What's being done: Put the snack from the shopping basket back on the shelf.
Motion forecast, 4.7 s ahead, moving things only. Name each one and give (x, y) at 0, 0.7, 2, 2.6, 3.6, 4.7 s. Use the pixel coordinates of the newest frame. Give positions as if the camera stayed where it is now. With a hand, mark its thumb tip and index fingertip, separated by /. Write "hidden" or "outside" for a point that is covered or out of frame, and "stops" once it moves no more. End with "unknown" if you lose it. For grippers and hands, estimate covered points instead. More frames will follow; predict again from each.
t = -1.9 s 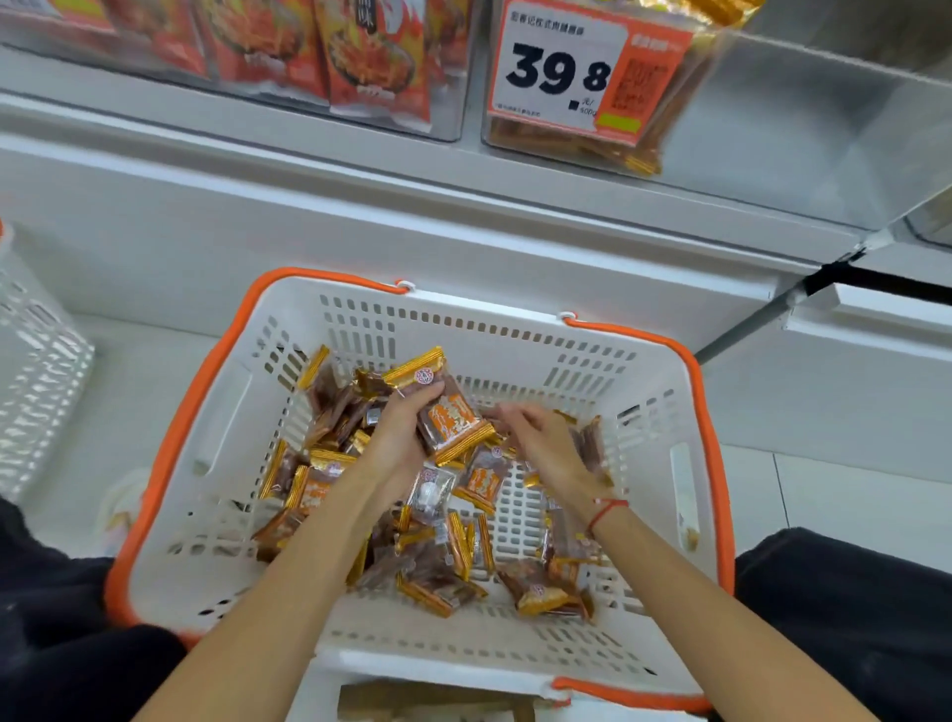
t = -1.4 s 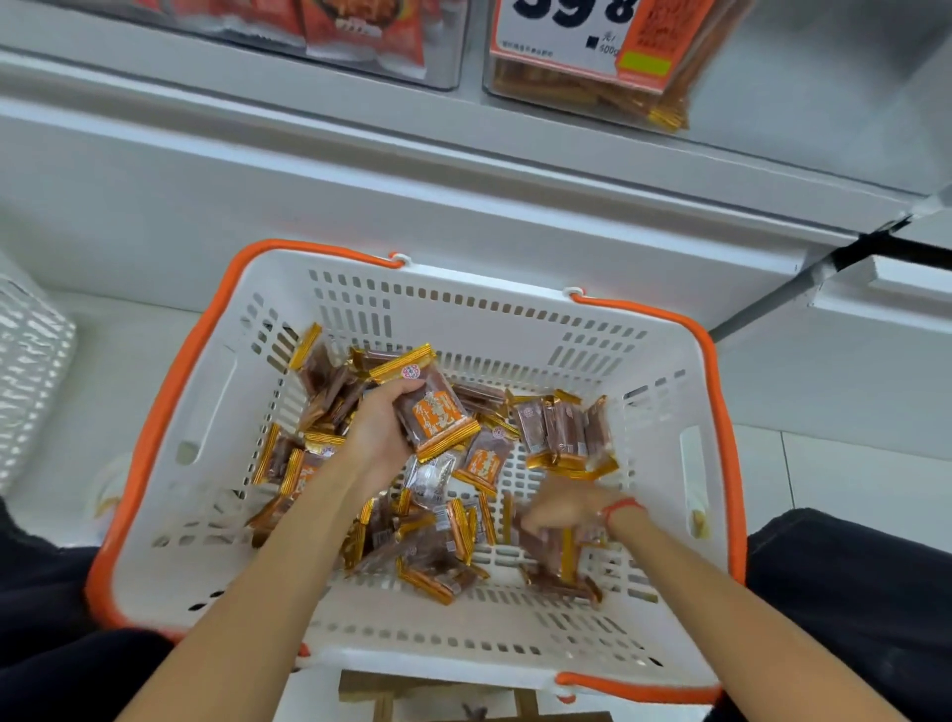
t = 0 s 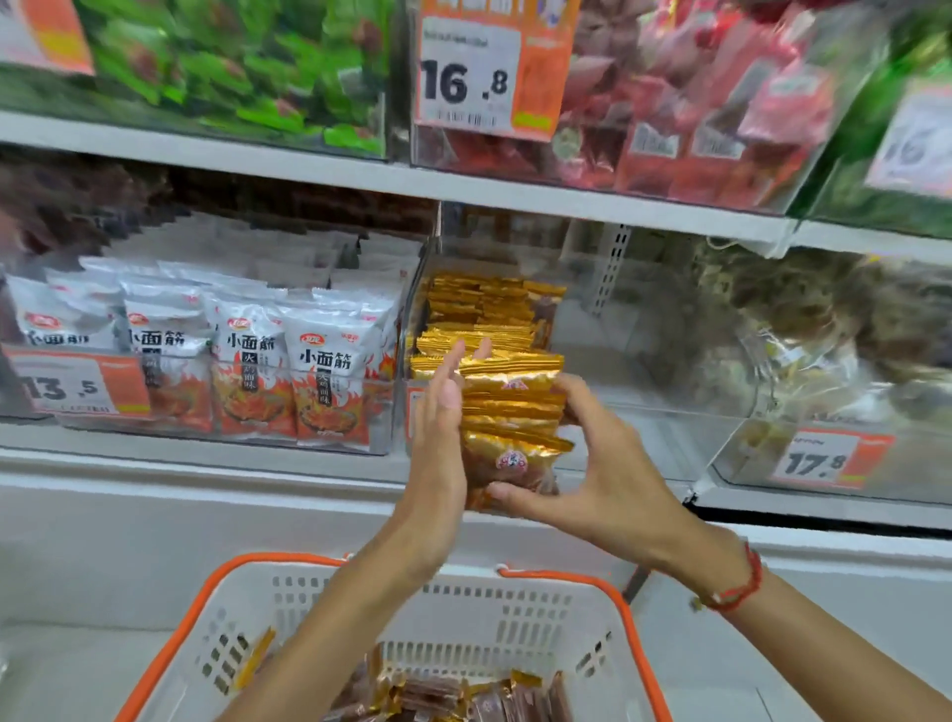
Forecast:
stack of gold-edged brown snack packets: (509, 439) (580, 319) (549, 314) stops
stack of gold-edged brown snack packets: hidden hidden hidden hidden (350, 664) (418, 640)
left hand: (458, 382)/(483, 343) (456, 346)/(407, 302) (457, 352)/(396, 307) (440, 372)/(412, 314) (220, 715)/(179, 639) (405, 646)/(392, 641)
right hand: (482, 492)/(513, 374) (559, 330)/(572, 304) (543, 334)/(551, 305) (547, 383)/(532, 366) outside/(348, 679) (441, 640)/(436, 625)

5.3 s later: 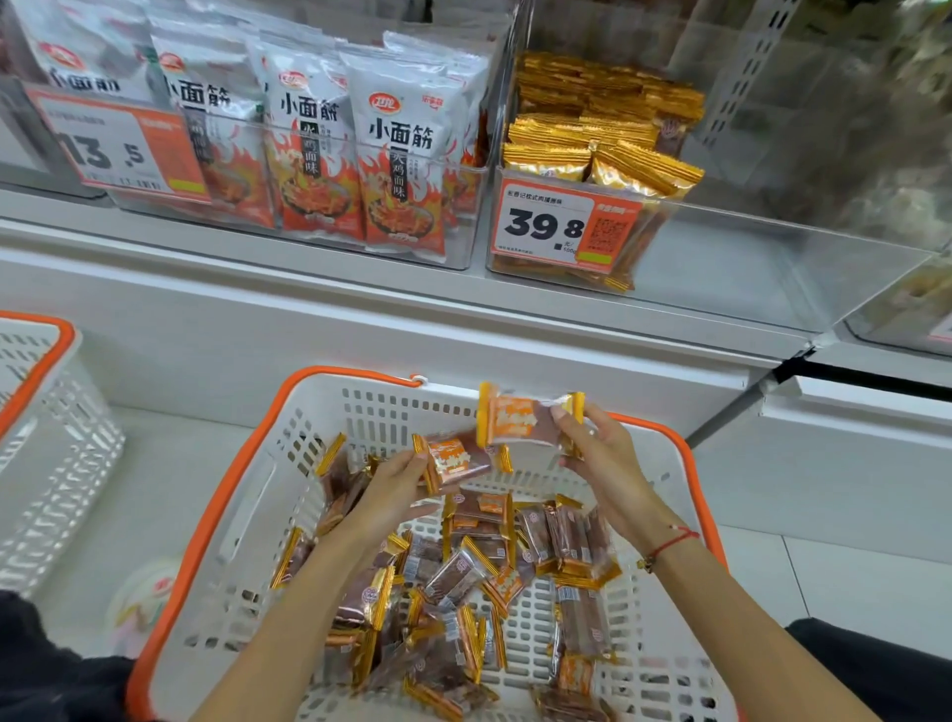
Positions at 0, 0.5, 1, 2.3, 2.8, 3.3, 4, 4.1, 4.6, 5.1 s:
stack of gold-edged brown snack packets: (461, 459) (460, 490) (393, 472) (414, 467) (445, 492) (380, 474) (411, 489) (426, 472) (502, 363) (744, 200)
left hand: (429, 452)/(444, 458) (450, 448)/(475, 468) (411, 452)/(407, 464) (415, 446)/(423, 452) (440, 460)/(461, 471) (370, 459)/(386, 447) (407, 476)/(429, 484) (419, 458)/(443, 466) (517, 331)/(503, 340) (774, 176)/(720, 117)
right hand: (554, 408)/(543, 407) (463, 459)/(468, 427) (486, 601)/(438, 563) (508, 510)/(469, 501) (437, 461)/(432, 426) (476, 527)/(470, 490) (487, 487)/(506, 455) (477, 433)/(495, 397) (506, 367)/(521, 321) (719, 224)/(749, 94)

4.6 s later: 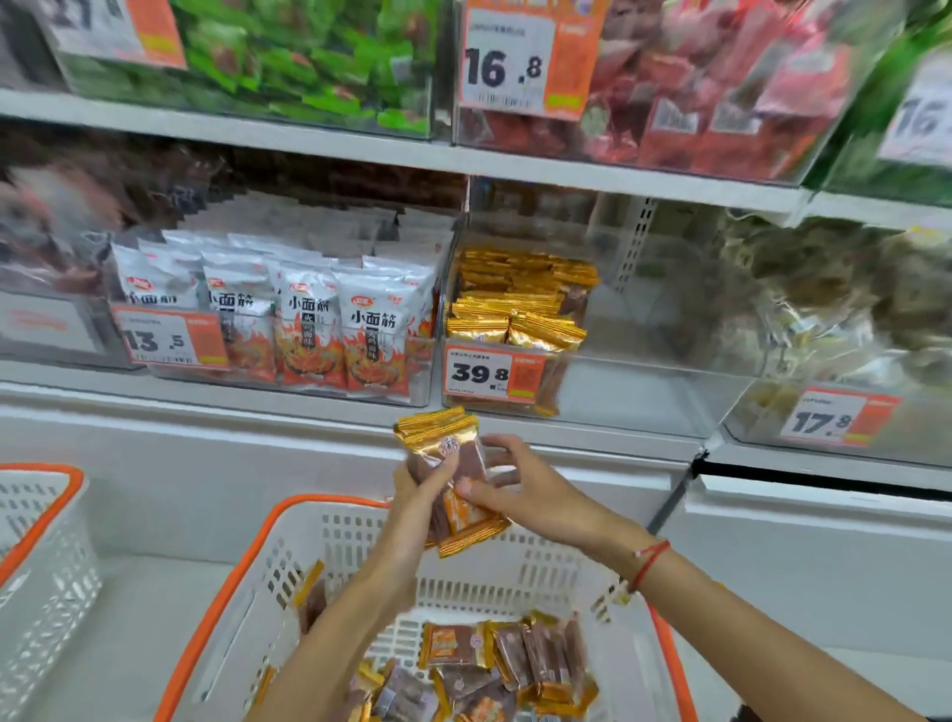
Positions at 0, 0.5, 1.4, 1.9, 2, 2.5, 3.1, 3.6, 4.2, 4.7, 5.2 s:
stack of gold-edged brown snack packets: (452, 479) (573, 372) (579, 313) (574, 308) (575, 305) (575, 307) (579, 296) stops
stack of gold-edged brown snack packets: hidden hidden hidden hidden hidden hidden hidden (365, 584) (406, 579) (365, 641) (374, 641)
left hand: (461, 453)/(453, 460) (582, 359)/(569, 312) (514, 311)/(457, 270) (513, 310)/(456, 271) (513, 309)/(456, 272) (510, 308)/(453, 269) (412, 393)/(410, 372) (281, 597)/(258, 543) (310, 579)/(303, 548) (383, 613)/(388, 634) (379, 644)/(377, 633)
right hand: (455, 482)/(469, 444) (573, 378)/(576, 306) (568, 330)/(565, 298) (569, 337)/(574, 297) (575, 329)/(585, 265) (576, 339)/(573, 277) (542, 450)/(519, 439) (416, 621)/(380, 578) (409, 589)/(418, 586) (434, 661)/(428, 639) (476, 666)/(467, 615)

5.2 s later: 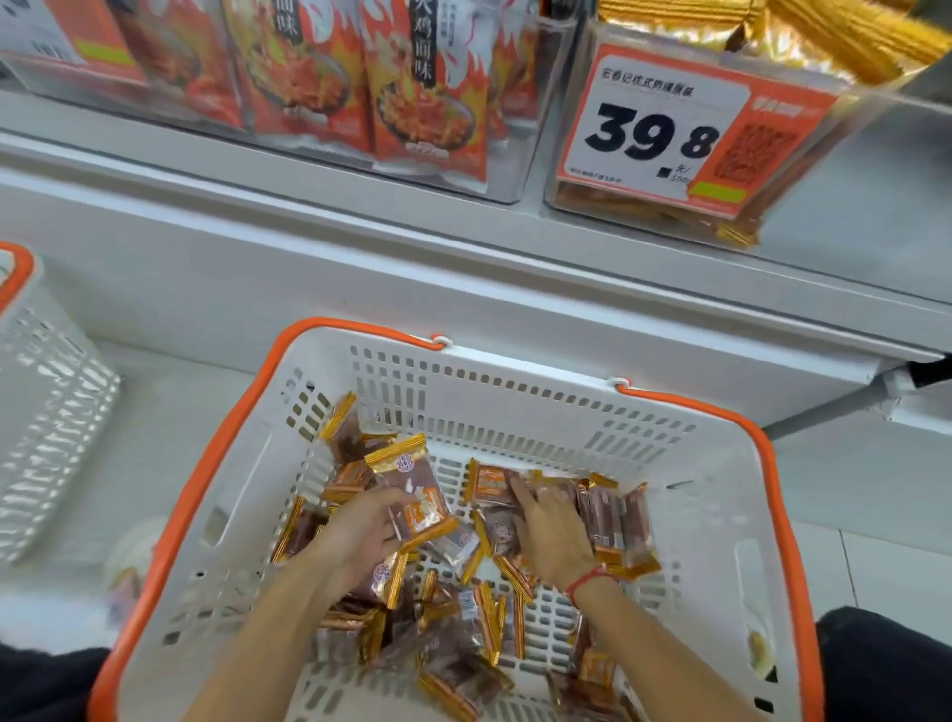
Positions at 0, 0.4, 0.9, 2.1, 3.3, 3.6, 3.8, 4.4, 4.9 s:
stack of gold-edged brown snack packets: (412, 491) (405, 494) (431, 499) (417, 459) outside outside outside (858, 91) (844, 99)
left hand: (418, 498)/(416, 481) (408, 499)/(415, 491) (436, 495)/(447, 498) (401, 431)/(429, 446) outside (905, 45)/outside (780, 95)/outside (751, 103)/outside (752, 108)/outside
right hand: (521, 519)/(515, 467) (499, 547)/(510, 499) (517, 525)/(508, 479) (544, 485)/(532, 470) outside/(922, 67) outside outside (859, 113)/outside (836, 132)/outside

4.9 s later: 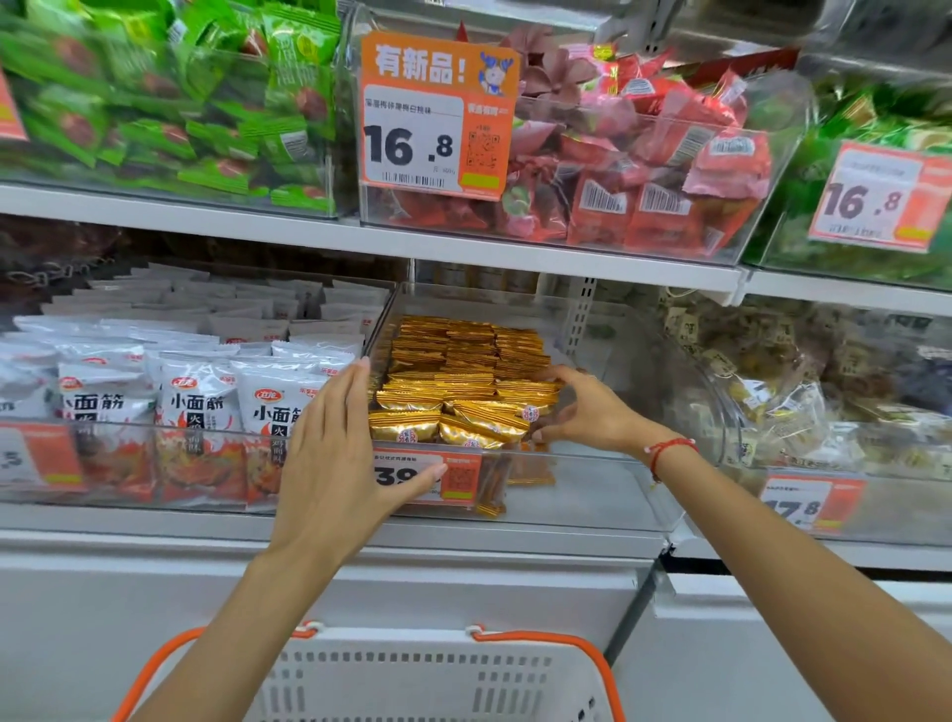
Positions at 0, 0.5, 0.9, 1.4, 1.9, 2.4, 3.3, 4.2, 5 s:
left hand: (445, 464)/(364, 363) (322, 558)/(295, 495) outside outside (361, 715)/outside outside (356, 717)/(359, 706) outside (363, 689)/outside
right hand: (531, 440)/(533, 376) (490, 540)/(470, 537) outside outside outside outside/(414, 666) outside/(392, 697) outside outside

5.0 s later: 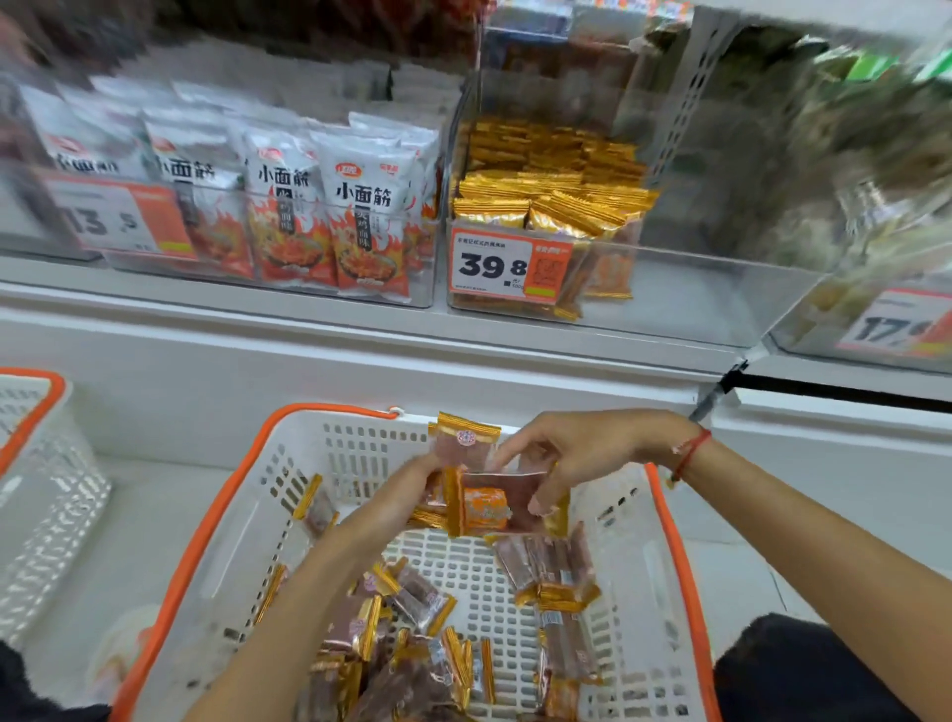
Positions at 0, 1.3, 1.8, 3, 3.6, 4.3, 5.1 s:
stack of gold-edged brown snack packets: (458, 469) (694, 182) (659, 219) (629, 274) (620, 268) (635, 279) (635, 279)
gold-edged brown snack packets: (524, 566) (524, 566) (524, 566) (524, 566) (524, 566) (524, 566) (474, 564)
left hand: (448, 448)/(464, 483) (726, 166)/(688, 143) (613, 206)/(566, 212) (602, 215)/(573, 189) (609, 244)/(573, 186) (363, 411)/(347, 373) (308, 506)/(251, 456)
right hand: (527, 516)/(485, 486) (717, 176)/(788, 47) (664, 215)/(664, 182) (642, 247)/(641, 226) (618, 226)/(618, 196) (550, 466)/(537, 463) (487, 577)/(487, 533)

